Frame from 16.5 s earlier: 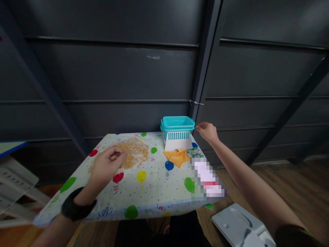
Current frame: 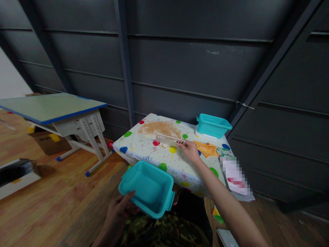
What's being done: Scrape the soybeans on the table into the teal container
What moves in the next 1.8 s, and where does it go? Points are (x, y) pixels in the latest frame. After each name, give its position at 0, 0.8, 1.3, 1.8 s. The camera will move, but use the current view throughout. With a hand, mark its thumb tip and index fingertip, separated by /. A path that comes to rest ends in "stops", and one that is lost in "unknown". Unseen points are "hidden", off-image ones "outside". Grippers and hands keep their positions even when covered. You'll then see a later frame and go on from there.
white slotted plastic scraper: (169, 141) (171, 140) (171, 143) (167, 151)
right hand: (176, 143)/(179, 148) (176, 141)/(182, 145) (176, 143)/(180, 142) (172, 151)/(177, 144)

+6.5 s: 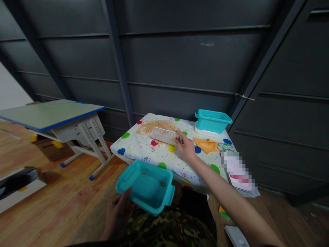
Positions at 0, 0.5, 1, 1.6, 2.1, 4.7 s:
white slotted plastic scraper: (165, 136) (164, 137) (164, 137) (162, 138) (161, 140) (156, 146)
right hand: (176, 140)/(172, 133) (175, 140)/(171, 134) (174, 141)/(170, 135) (172, 142)/(168, 136) (172, 143)/(167, 136) (166, 150)/(163, 141)

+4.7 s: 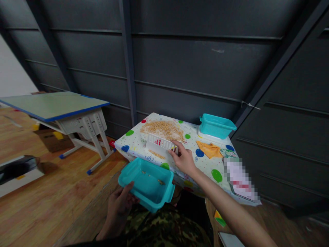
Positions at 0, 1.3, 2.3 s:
white slotted plastic scraper: (160, 146) (186, 150) (179, 156)
left hand: (137, 179)/(130, 193) (137, 181)/(131, 189) (141, 186)/(132, 196)
right hand: (170, 151)/(167, 142) (197, 155)/(196, 149) (191, 159)/(188, 153)

